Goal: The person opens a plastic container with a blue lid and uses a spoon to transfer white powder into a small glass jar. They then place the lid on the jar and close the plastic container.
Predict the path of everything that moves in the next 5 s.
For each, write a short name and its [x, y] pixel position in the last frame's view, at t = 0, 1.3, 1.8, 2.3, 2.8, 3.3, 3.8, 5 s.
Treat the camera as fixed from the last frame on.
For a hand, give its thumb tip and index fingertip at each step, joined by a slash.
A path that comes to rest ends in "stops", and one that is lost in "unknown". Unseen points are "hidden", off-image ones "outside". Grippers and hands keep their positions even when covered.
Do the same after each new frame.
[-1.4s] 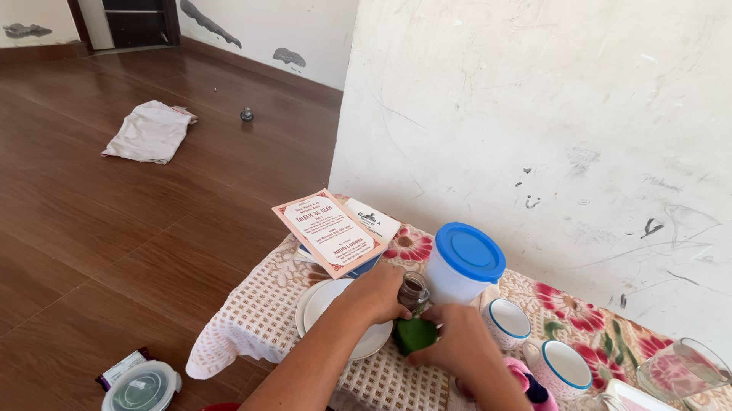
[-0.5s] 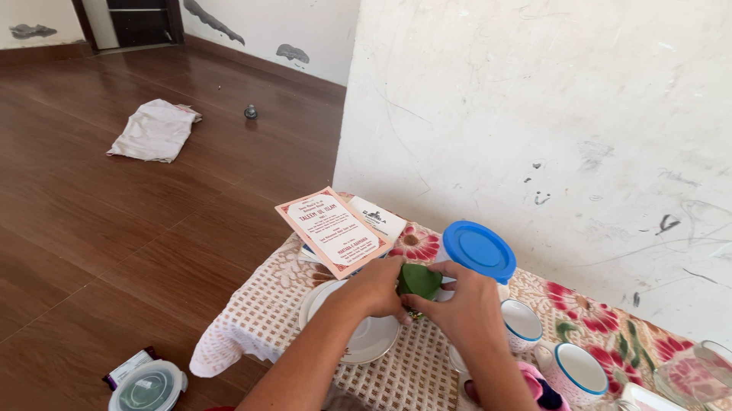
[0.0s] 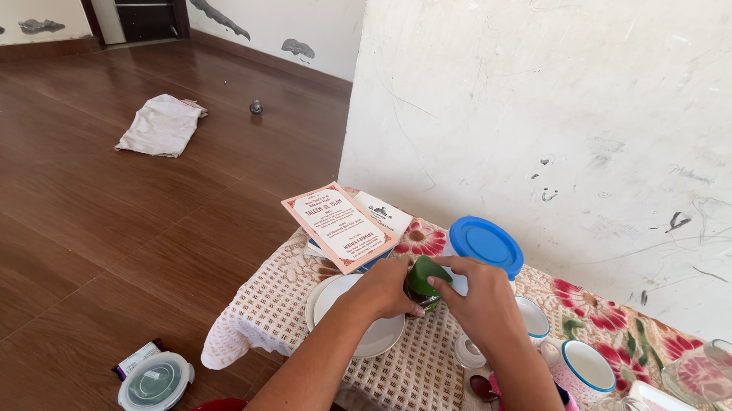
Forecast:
green jar lid: [428, 275] [423, 280] [431, 290] [435, 288] [427, 281] stops
left hand: [421, 319]/[407, 274] [422, 313]/[414, 270] [425, 315]/[409, 269] [424, 315]/[418, 265] [423, 314]/[405, 254] [423, 316]/[403, 252] [424, 315]/[395, 238] [424, 319]/[402, 251]
right hand: [433, 279]/[438, 261] [438, 284]/[435, 266] [421, 292]/[419, 264] [437, 294]/[428, 257] [414, 271]/[442, 270] [430, 295]/[411, 256] [422, 282]/[411, 245] [423, 272]/[439, 255]

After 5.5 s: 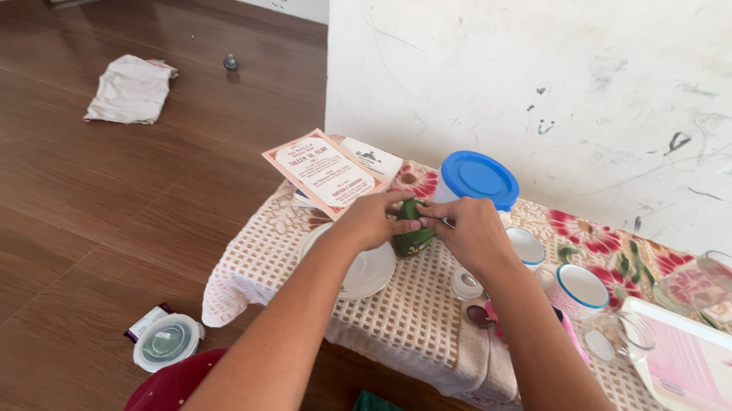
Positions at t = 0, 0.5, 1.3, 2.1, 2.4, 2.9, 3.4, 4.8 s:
green jar lid: [412, 221] [412, 221] [426, 203] [414, 197] stops
glass jar with dark contents: [412, 245] [411, 248] [426, 226] [393, 222] hidden hidden hidden hidden
round blue lid: [479, 179] [479, 179] [479, 179] [495, 168] [487, 189] [478, 228] [461, 232] [475, 227]
plastic container of white powder: [460, 201] [460, 201] [460, 201] [487, 199] [485, 233] [478, 290] [460, 301] [481, 286]
pink cloth with dark spots: [566, 333] [566, 333] [566, 333] [566, 333] [566, 333] [566, 333] [548, 359] [673, 216]
left hand: [420, 228]/[410, 194] [416, 232]/[407, 198] [415, 227]/[405, 198] [489, 232]/[443, 160] [475, 244]/[455, 165] [464, 286]/[440, 198] [459, 295]/[426, 202] [476, 288]/[432, 189]
right hand: [430, 225]/[422, 205] [428, 225]/[420, 207] [474, 196]/[516, 156] [469, 198]/[514, 159] [464, 231]/[498, 167] [455, 273]/[475, 203] [480, 289]/[486, 260] [722, 224]/[725, 205]

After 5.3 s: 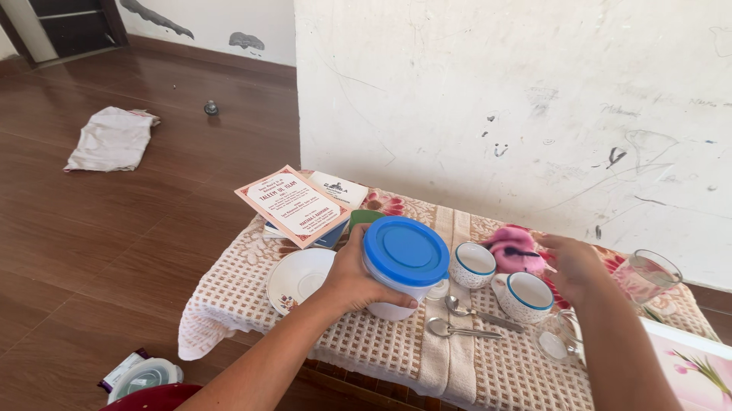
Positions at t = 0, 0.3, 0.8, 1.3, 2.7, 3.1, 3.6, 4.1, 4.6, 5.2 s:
round blue lid: [406, 250] [404, 253] [395, 258] [395, 258] [424, 225] [415, 240] stops
plastic container of white powder: [397, 290] [396, 293] [392, 297] [394, 298] [400, 274] [402, 276] [401, 278] [399, 284] stops
pink cloth with dark spots: [515, 250] [510, 248] [492, 239] stops
small clear glass jar: [560, 338] [560, 338] [560, 338] [560, 338] [560, 338] [560, 338] [568, 339] [577, 304] [410, 224] [326, 223]
left hand: [413, 305]/[385, 229] [410, 308]/[389, 233] [395, 315]/[390, 238] [392, 315]/[395, 239] [394, 316]/[391, 243] [392, 315]/[390, 235] [406, 304]/[391, 208] [430, 296]/[406, 204] [432, 278]/[422, 209] [377, 246]/[359, 216]
right hand: [545, 240]/[539, 237] [444, 268]/[442, 229] [438, 303]/[423, 269] [443, 304]/[430, 278] [456, 237]/[459, 227] [475, 256]/[481, 245] [559, 346]/[574, 326] [570, 311]/[595, 294] [416, 237]/[448, 212] [407, 206]/[403, 205]

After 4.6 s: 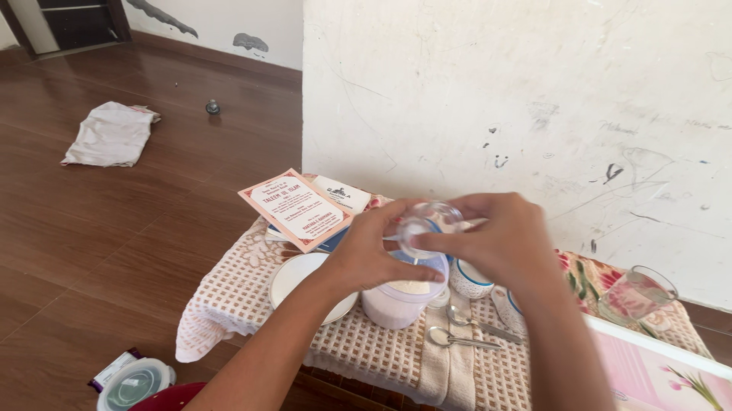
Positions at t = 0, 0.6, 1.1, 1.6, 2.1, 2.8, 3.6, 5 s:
small clear glass jar: [426, 229] [325, 226] [304, 223] [302, 222] [315, 233] [323, 232] [324, 234] [348, 235]
white plastic measuring spoon: [416, 260] [416, 260] [415, 269] [418, 274] [432, 275] [431, 251] [427, 263] [445, 208]
left hand: [435, 282]/[426, 214] [382, 249]/[363, 219] [375, 246]/[361, 215] [374, 249]/[356, 211] [382, 268]/[370, 219] [384, 266]/[363, 215] [384, 266]/[361, 214] [403, 266]/[380, 233]
right hand: [421, 241]/[452, 218] [413, 210]/[408, 209] [425, 282]/[408, 257] [428, 268]/[425, 261] [440, 270]/[433, 264] [453, 242]/[445, 237] [436, 257]/[447, 261] [491, 207]/[481, 223]

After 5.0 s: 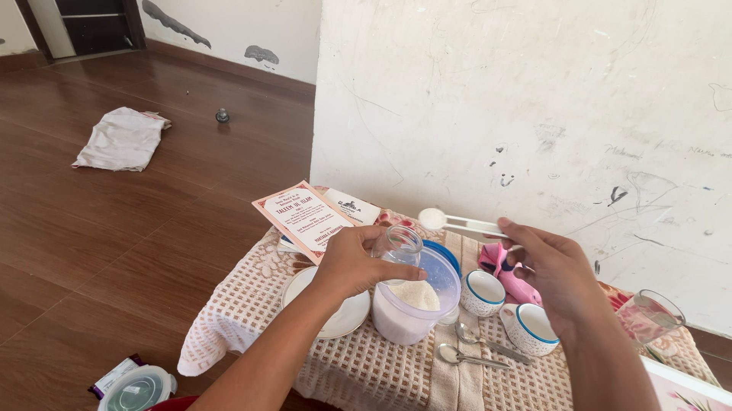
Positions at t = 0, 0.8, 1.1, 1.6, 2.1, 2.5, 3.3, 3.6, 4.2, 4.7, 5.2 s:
white plastic measuring spoon: [462, 224] [441, 233] [467, 216] [436, 282] [445, 282] [467, 254] [445, 233] [452, 223] [444, 280] [439, 287] [468, 256]
left hand: [421, 280]/[396, 246] [420, 277]/[394, 250] [418, 276]/[394, 252] [419, 272]/[397, 252] [417, 275]/[390, 251] [419, 275]/[389, 249] [421, 279]/[387, 262] [421, 279]/[392, 246] [424, 275]/[388, 240] [420, 279]/[393, 262] [419, 276]/[382, 261]
right hand: [508, 225]/[497, 240] [474, 239]/[463, 234] [501, 225]/[494, 219] [444, 278]/[443, 276] [469, 276]/[461, 285] [507, 255]/[498, 264] [481, 236]/[469, 231] [492, 235]/[479, 225] [455, 275]/[455, 273] [460, 279]/[452, 286] [504, 256]/[506, 272]

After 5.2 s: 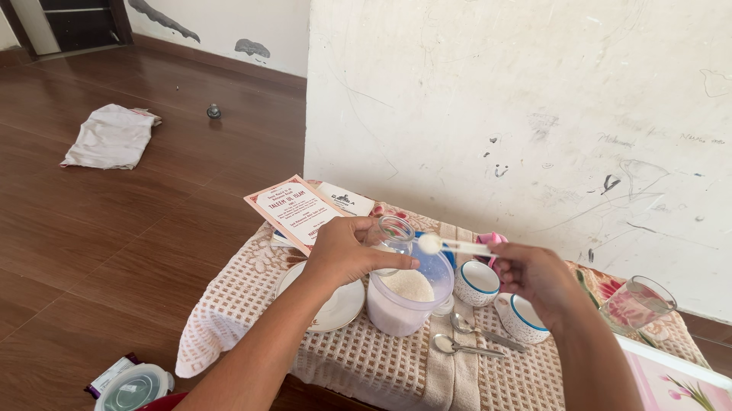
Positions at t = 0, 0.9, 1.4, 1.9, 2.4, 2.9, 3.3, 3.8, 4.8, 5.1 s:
white plastic measuring spoon: [460, 247] [436, 221] [451, 245] [426, 275] [439, 267] [460, 221] [431, 220] [463, 227] [441, 266] [459, 241]
left hand: [411, 268]/[374, 254] [413, 268]/[385, 242] [412, 268]/[382, 242] [412, 268]/[390, 246] [412, 267]/[389, 241] [410, 267]/[383, 252] [412, 268]/[390, 243] [413, 267]/[369, 226] [414, 266]/[390, 232] [416, 266]/[388, 231]
right hand: [496, 245]/[497, 261] [474, 232]/[458, 221] [472, 242]/[467, 233] [426, 275]/[426, 271] [468, 258]/[456, 262] [498, 223]/[485, 230] [467, 222]/[453, 217] [494, 223]/[482, 217] [472, 258]/[459, 264] [501, 240]/[484, 243]

